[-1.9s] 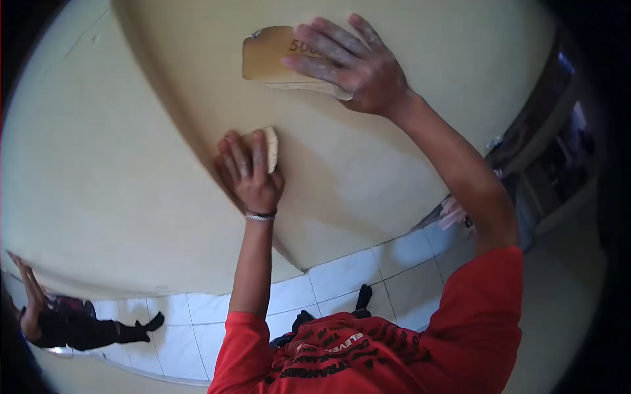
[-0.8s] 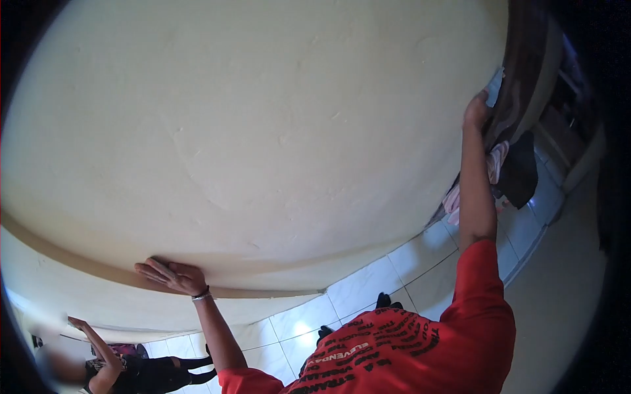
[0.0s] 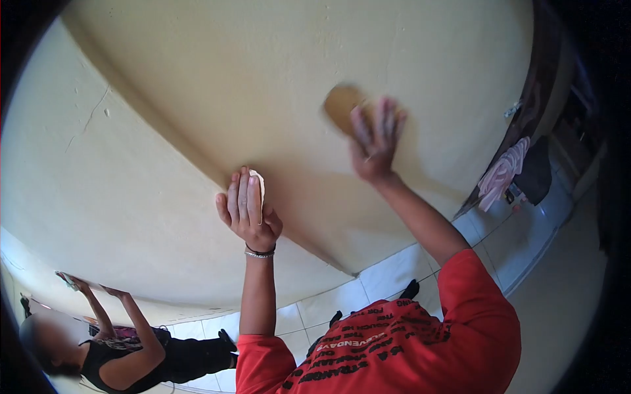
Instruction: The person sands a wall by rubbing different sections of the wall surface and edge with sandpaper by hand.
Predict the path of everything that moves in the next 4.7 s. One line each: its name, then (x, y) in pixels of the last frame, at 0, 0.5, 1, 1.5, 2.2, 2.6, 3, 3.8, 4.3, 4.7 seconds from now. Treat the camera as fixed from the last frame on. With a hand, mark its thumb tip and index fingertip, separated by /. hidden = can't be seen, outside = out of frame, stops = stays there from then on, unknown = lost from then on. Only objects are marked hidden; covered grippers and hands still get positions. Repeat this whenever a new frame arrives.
large tan and blue-grey sandpaper sheet: (349, 110) (275, 186) (458, 120) (496, 124) (323, 191) (345, 177) (489, 118) (445, 128) (283, 205) (381, 137)
small grey sandpaper piece: (254, 189) (249, 182) (256, 179) (262, 180) (263, 190) (267, 189) (270, 190) (267, 193) (266, 189) (262, 192)
left hand: (267, 203)/(252, 175) (262, 194)/(247, 171) (268, 185)/(241, 166) (276, 185)/(246, 165) (280, 199)/(258, 179) (279, 197)/(257, 179) (282, 196)/(254, 180) (282, 203)/(259, 183) (280, 201)/(260, 180) (276, 194)/(246, 181)
right hand: (351, 138)/(351, 110) (292, 198)/(279, 183) (461, 125)/(465, 111) (488, 126)/(490, 128) (319, 208)/(320, 191) (345, 188)/(350, 169) (481, 122)/(487, 120) (431, 139)/(453, 126) (283, 222)/(277, 203) (385, 148)/(392, 127)

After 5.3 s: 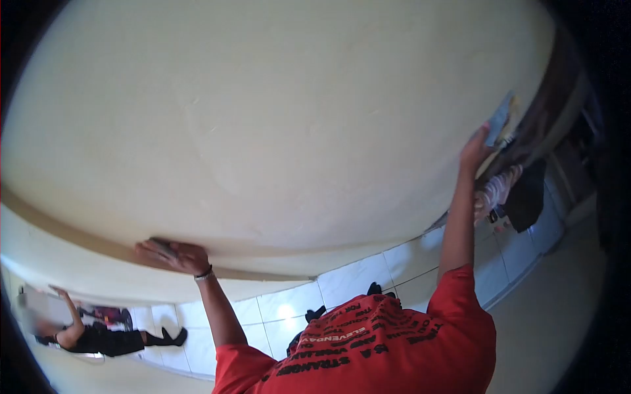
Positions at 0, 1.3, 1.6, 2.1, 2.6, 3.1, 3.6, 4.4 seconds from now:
large tan and blue-grey sandpaper sheet: (501, 120) (252, 166) (434, 116) (511, 110) (476, 70) (241, 133) (209, 189) (363, 277)
small grey sandpaper piece: (164, 247) (167, 255) (167, 250) (167, 251) (172, 249) (189, 245) (185, 245) (230, 302)
left hand: (170, 245)/(143, 243) (177, 259)/(156, 242) (174, 250)/(152, 240) (172, 247)/(149, 242) (177, 246)/(155, 240) (193, 246)/(176, 233) (190, 252)/(178, 232) (231, 308)/(236, 303)
right hand: (487, 124)/(486, 124) (242, 187)/(252, 148) (417, 123)/(445, 99) (500, 109)/(501, 105) (453, 74)/(487, 61) (232, 175)/(242, 115) (218, 209)/(198, 184) (366, 274)/(368, 276)

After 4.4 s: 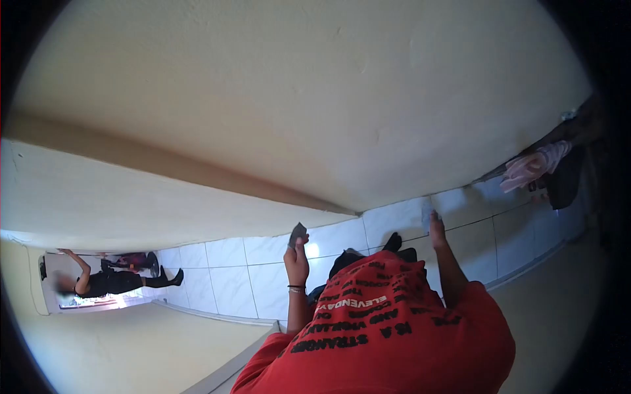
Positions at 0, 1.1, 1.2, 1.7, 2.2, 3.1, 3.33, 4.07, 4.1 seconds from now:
large tan and blue-grey sandpaper sheet: (427, 215) (314, 214) (317, 214) (370, 213) (434, 165) (497, 119) (452, 126) (544, 132) (546, 133)
small grey sandpaper piece: (297, 234) (233, 220) (230, 216) (231, 216) (330, 190) (354, 189) (357, 187) (406, 166) (406, 165)
left hand: (299, 242)/(302, 235) (232, 224)/(238, 216) (230, 221)/(237, 213) (228, 219)/(237, 212) (322, 195)/(334, 194) (348, 187)/(357, 184) (350, 183)/(361, 183) (397, 166)/(405, 169) (398, 165)/(407, 169)
right hand: (432, 211)/(430, 215) (313, 205)/(317, 201) (317, 205)/(322, 199) (382, 209)/(378, 208) (452, 161)/(442, 152) (504, 114)/(514, 117) (403, 133)/(441, 118) (551, 125)/(547, 124) (552, 125)/(547, 123)

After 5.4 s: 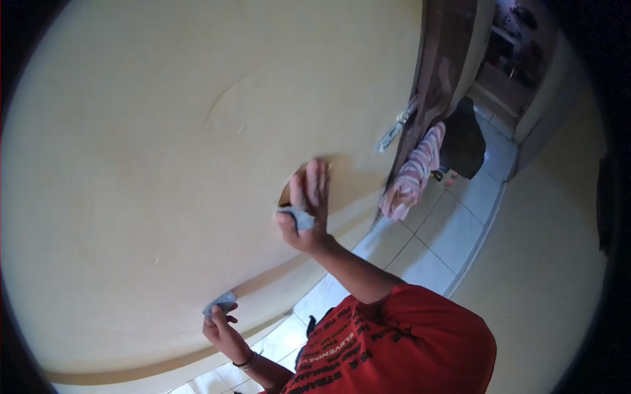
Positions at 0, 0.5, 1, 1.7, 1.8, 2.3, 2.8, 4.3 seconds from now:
large tan and blue-grey sandpaper sheet: (299, 197) (361, 106) (304, 194) (210, 283) (228, 281) (367, 244) (360, 230) (274, 291)
small grey sandpaper piece: (221, 303) (246, 281) (215, 315) (196, 328) (214, 310) (245, 327) (294, 277) (250, 333)
left hand: (212, 308)/(225, 305) (238, 282)/(248, 286) (208, 317)/(218, 311) (205, 330)/(187, 327) (223, 317)/(206, 308) (250, 336)/(246, 330) (300, 278)/(298, 284) (249, 331)/(256, 331)
right hand: (282, 212)/(295, 171) (339, 111)/(358, 72) (281, 203)/(311, 165) (192, 291)/(183, 260) (215, 303)/(199, 287) (360, 250)/(363, 253) (367, 221)/(359, 220) (273, 289)/(272, 281)

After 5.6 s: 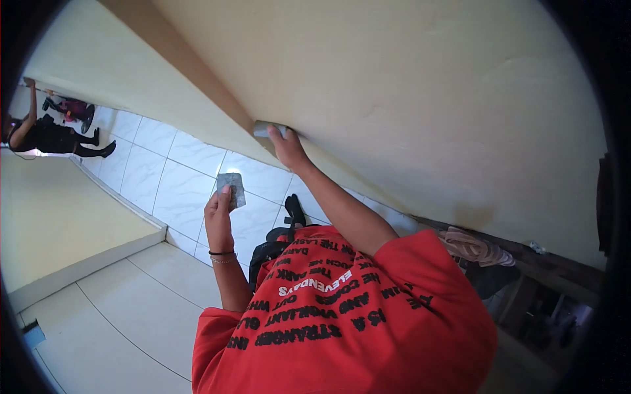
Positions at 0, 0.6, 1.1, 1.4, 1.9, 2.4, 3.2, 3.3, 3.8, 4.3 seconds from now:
large tan and blue-grey sandpaper sheet: (269, 129) (466, 218) (406, 186) (285, 134) (354, 159) (489, 232) (252, 113) (258, 112) (455, 206) (481, 216)
small grey sandpaper piece: (231, 189) (368, 192) (323, 182) (250, 179) (288, 175) (406, 196) (236, 173) (243, 169) (373, 180) (391, 196)
left hand: (225, 189)/(236, 186) (368, 189)/(367, 197) (320, 179)/(325, 186) (244, 178)/(253, 177) (282, 173)/(290, 175) (407, 196)/(398, 209) (235, 177)/(245, 180) (240, 173)/(250, 175) (374, 185)/(369, 193) (393, 203)/(383, 205)
right hand: (272, 126)/(276, 122) (473, 218)/(467, 221) (403, 188)/(407, 194) (279, 130)/(281, 141) (367, 158)/(362, 143) (498, 234)/(496, 231) (247, 112)/(255, 121) (256, 109)/(259, 112) (468, 207)/(460, 199) (487, 214)/(482, 207)

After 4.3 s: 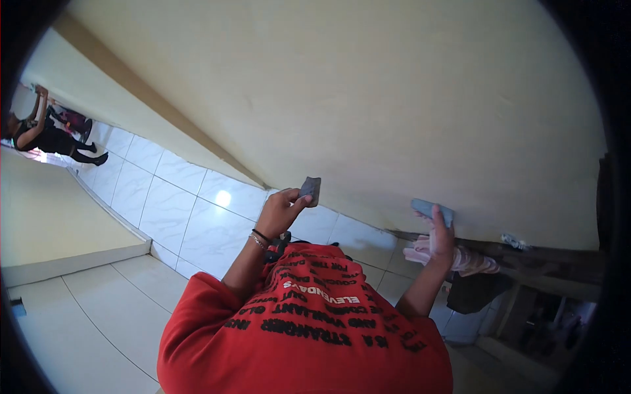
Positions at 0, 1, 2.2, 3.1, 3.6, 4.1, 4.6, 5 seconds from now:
large tan and blue-grey sandpaper sheet: (432, 211) (328, 161) (444, 230) (352, 180) (445, 231) (459, 238) (356, 185) (397, 202)
small grey sandpaper piece: (311, 191) (226, 160) (349, 214) (302, 198) (414, 216) (400, 214) (323, 188) (351, 189)
left hand: (310, 198)/(305, 202) (233, 167)/(231, 169) (355, 220)/(338, 222) (308, 199)/(304, 201) (418, 220)/(412, 216) (405, 217)/(397, 216) (326, 191)/(325, 190) (356, 190)/(352, 192)
right hand: (437, 207)/(433, 201) (335, 157)/(324, 145) (438, 227)/(439, 232) (356, 179)/(347, 172) (447, 230)/(444, 231) (460, 234)/(461, 236) (358, 185)/(353, 177) (409, 201)/(401, 194)

